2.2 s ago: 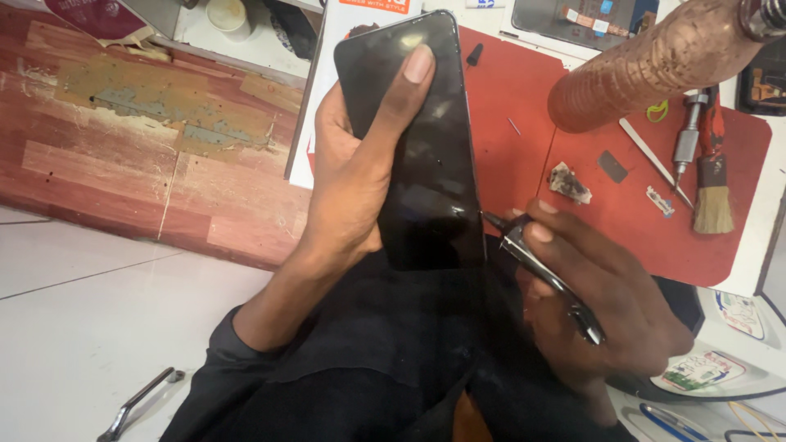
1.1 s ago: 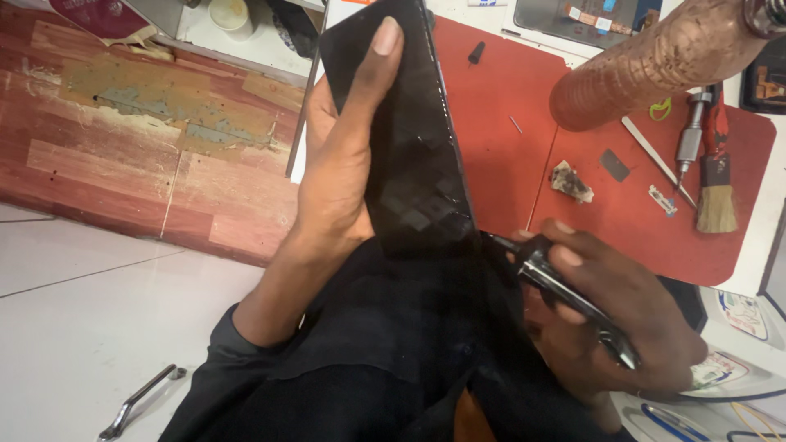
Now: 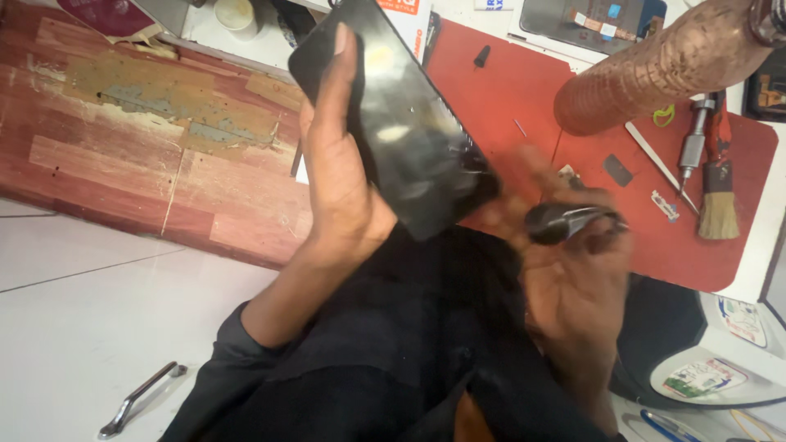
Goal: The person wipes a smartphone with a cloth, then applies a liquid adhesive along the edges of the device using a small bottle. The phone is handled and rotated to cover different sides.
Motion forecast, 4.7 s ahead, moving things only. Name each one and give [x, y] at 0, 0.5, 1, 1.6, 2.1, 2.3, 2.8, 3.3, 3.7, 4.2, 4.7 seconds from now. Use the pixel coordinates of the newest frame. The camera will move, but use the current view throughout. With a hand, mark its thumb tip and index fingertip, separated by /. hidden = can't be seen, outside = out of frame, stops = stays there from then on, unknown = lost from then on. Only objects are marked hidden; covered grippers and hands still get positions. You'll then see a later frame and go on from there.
black smartphone: [395, 120] [495, 84] [501, 94] [468, 107] [467, 108] [466, 109] [464, 106] [466, 109] [464, 108] [468, 110] [445, 102]
black adhesive tube with nozzle: [571, 223] [606, 230] [592, 282] [725, 213] [727, 218] [723, 211] [721, 212] [722, 210] [722, 200] [735, 198] [659, 187]
left hand: [341, 45]/[353, 18] [434, 68]/[427, 37] [415, 73]/[423, 34] [401, 81]/[394, 33] [400, 85]/[390, 39] [400, 84]/[389, 41] [400, 81]/[388, 39] [404, 85]/[389, 39] [403, 87]/[388, 33] [398, 78]/[395, 51] [429, 111]/[423, 68]
right hand: [581, 224]/[559, 197] [614, 241]/[600, 216] [636, 294]/[581, 252] [737, 240]/[759, 173] [748, 203]/[759, 177] [759, 209]/[760, 162] [749, 225]/[759, 171] [759, 213]/[771, 163] [744, 204]/[769, 153] outside/[773, 153] [683, 213]/[685, 158]

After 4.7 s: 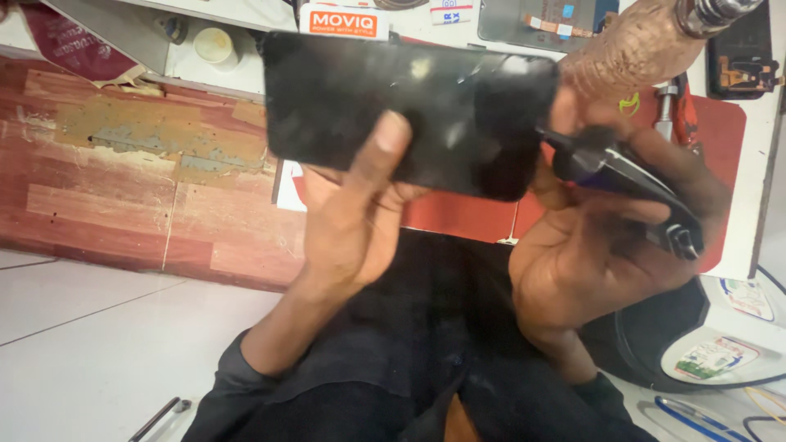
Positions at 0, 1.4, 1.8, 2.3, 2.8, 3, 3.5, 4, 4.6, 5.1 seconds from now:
black smartphone: [411, 117] [399, 139] [385, 137] [381, 136] [381, 129] [378, 125] stops
black adhesive tube with nozzle: [624, 179] [639, 185] [621, 194] [619, 196] [619, 183] [611, 197] [616, 169] [592, 204] [605, 213] [598, 203]
left hand: [396, 128]/[387, 86] [417, 162]/[383, 106] [413, 159]/[379, 106] [412, 157]/[376, 108] [411, 150]/[368, 101] [409, 147]/[369, 100] [410, 145]/[372, 104] [396, 138]/[363, 89] [397, 134]/[377, 88] [395, 134]/[372, 88]
right hand: [646, 203]/[646, 148] [650, 199]/[689, 135] [640, 184]/[653, 152] [623, 192]/[638, 157] [623, 154]/[633, 138] [619, 151]/[624, 138] [616, 155]/[619, 127] [612, 172]/[594, 150] [613, 185]/[612, 177] [599, 185]/[604, 170]

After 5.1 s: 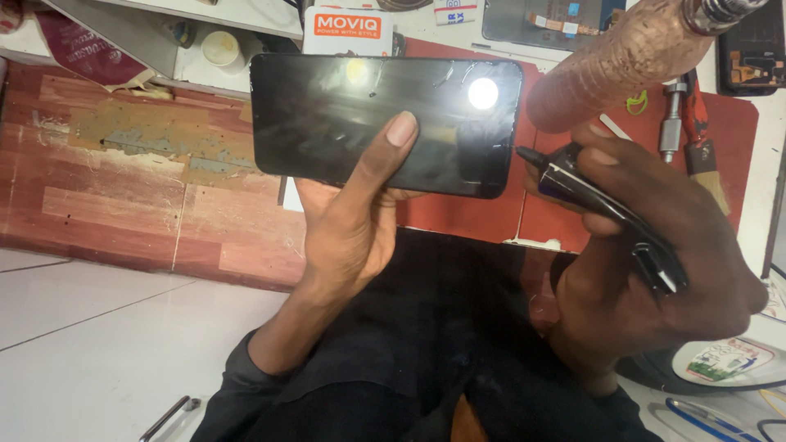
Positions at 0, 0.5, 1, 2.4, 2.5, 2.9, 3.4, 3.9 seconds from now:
black adhesive tube with nozzle: [604, 204] [604, 197] [594, 221] [585, 215] [585, 213] [578, 228] [577, 225] [585, 223]
left hand: [399, 136]/[375, 90] [402, 137]/[379, 97] [404, 136]/[384, 102] [402, 135]/[359, 82] [401, 133]/[361, 82] [398, 130]/[362, 88] [407, 138]/[373, 98] [401, 131]/[370, 90]
right hand: [605, 185]/[610, 170] [627, 175]/[603, 157] [616, 186]/[596, 171] [603, 198]/[585, 169] [603, 188]/[587, 157] [583, 204]/[570, 190] [574, 191]/[572, 191] [592, 190]/[585, 187]

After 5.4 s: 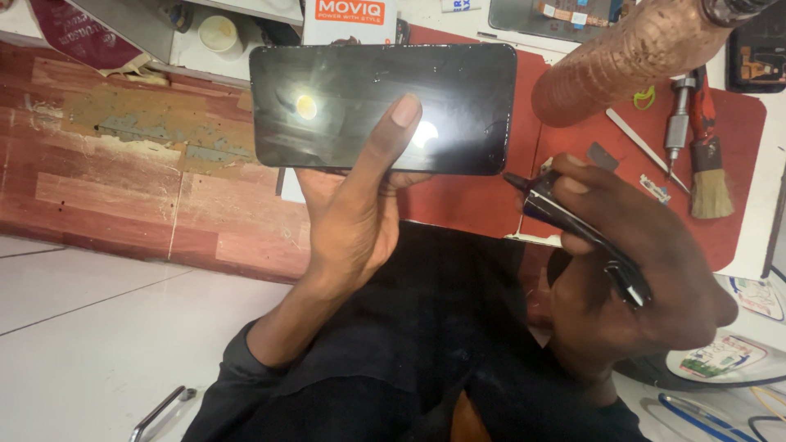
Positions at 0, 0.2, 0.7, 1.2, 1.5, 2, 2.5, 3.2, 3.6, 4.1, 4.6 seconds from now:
black smartphone: [383, 108] [385, 110] [382, 113] [493, 106] [496, 134] [438, 156] [455, 176] [454, 176] [455, 178] [459, 191] [449, 167]
black adhesive tube with nozzle: [582, 227] [584, 225] [511, 220] [565, 149] [577, 173] [659, 184] [614, 163] [608, 169] [617, 170] [621, 161] [636, 190]
left hand: [405, 118]/[370, 70] [406, 121]/[373, 70] [430, 120]/[412, 116] [482, 169]/[455, 106] [462, 219]/[462, 97] [458, 190]/[427, 81] [476, 209]/[455, 100] [478, 209]/[452, 100] [476, 212]/[453, 100] [477, 218]/[463, 107] [468, 195]/[440, 80]
right hand: [577, 203]/[578, 195] [580, 204]/[580, 194] [523, 234]/[508, 189] [565, 165]/[568, 126] [582, 167]/[554, 159] [683, 190]/[663, 143] [621, 165]/[645, 120] [606, 171]/[639, 125] [620, 169]/[655, 127] [622, 156]/[659, 115] [665, 195]/[664, 149]

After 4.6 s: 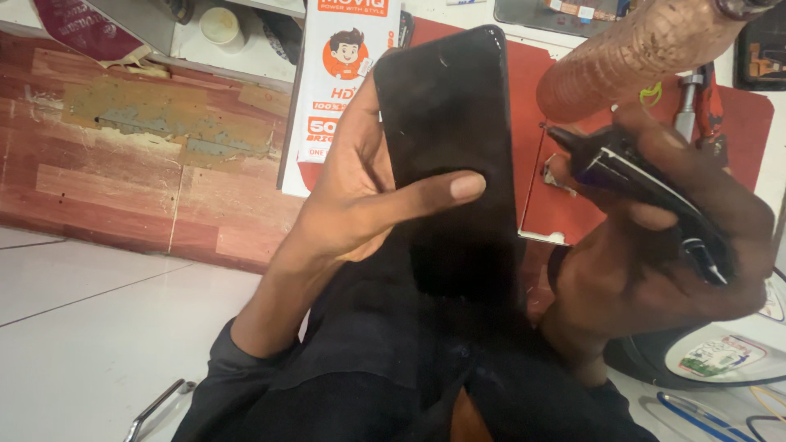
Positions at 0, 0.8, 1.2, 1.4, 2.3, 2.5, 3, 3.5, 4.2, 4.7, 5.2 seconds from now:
black smartphone: [452, 162] [468, 173] [469, 174] [469, 173] [434, 138] [428, 135] [424, 132] [419, 133] [424, 136] stops
black adhesive tube with nozzle: [641, 187] [666, 187] [659, 185] [662, 185] [637, 220] [627, 223] [613, 232] [600, 233] [585, 222] [591, 231] [589, 228]
left hand: [470, 191]/[444, 73] [489, 212]/[466, 122] [487, 215]/[472, 115] [488, 213]/[467, 123] [452, 154]/[412, 44] [442, 154]/[402, 47] [448, 157]/[394, 49] [456, 157]/[390, 52] [457, 161]/[392, 62] stops
right hand: [671, 192]/[671, 146] [692, 194]/[718, 135] [671, 203]/[703, 132] [686, 189]/[712, 132] [656, 241]/[671, 181] [648, 226]/[651, 183] [619, 233]/[627, 202] [598, 231]/[611, 190] [589, 221]/[603, 188] [593, 242]/[608, 197] [590, 229]/[608, 188]

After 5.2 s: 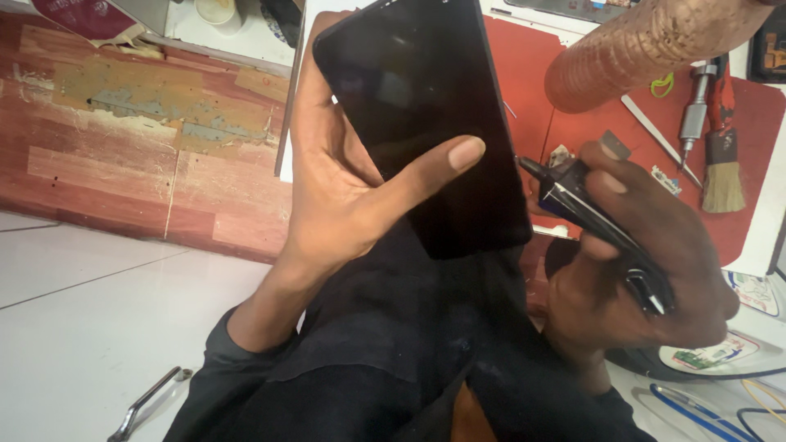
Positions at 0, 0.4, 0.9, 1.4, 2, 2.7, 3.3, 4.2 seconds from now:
black smartphone: [431, 125] [441, 126] [439, 127] [445, 129] [447, 131] [450, 132] [452, 136] [447, 132]
black adhesive tube with nozzle: [598, 221] [607, 211] [598, 214] [604, 208] [603, 202] [604, 199] [612, 197] [599, 207]
left hand: [466, 151]/[399, 46] [473, 158]/[414, 55] [478, 156]/[417, 58] [483, 158]/[428, 53] [481, 165]/[428, 55] [485, 167]/[431, 62] [489, 168]/[435, 70] [483, 160]/[428, 49]
right hand: [601, 222]/[619, 181] [615, 213]/[629, 160] [603, 218]/[625, 166] [601, 218]/[626, 163] [606, 211]/[621, 163] [603, 206]/[624, 155] [619, 205]/[644, 144] [606, 202]/[620, 166]

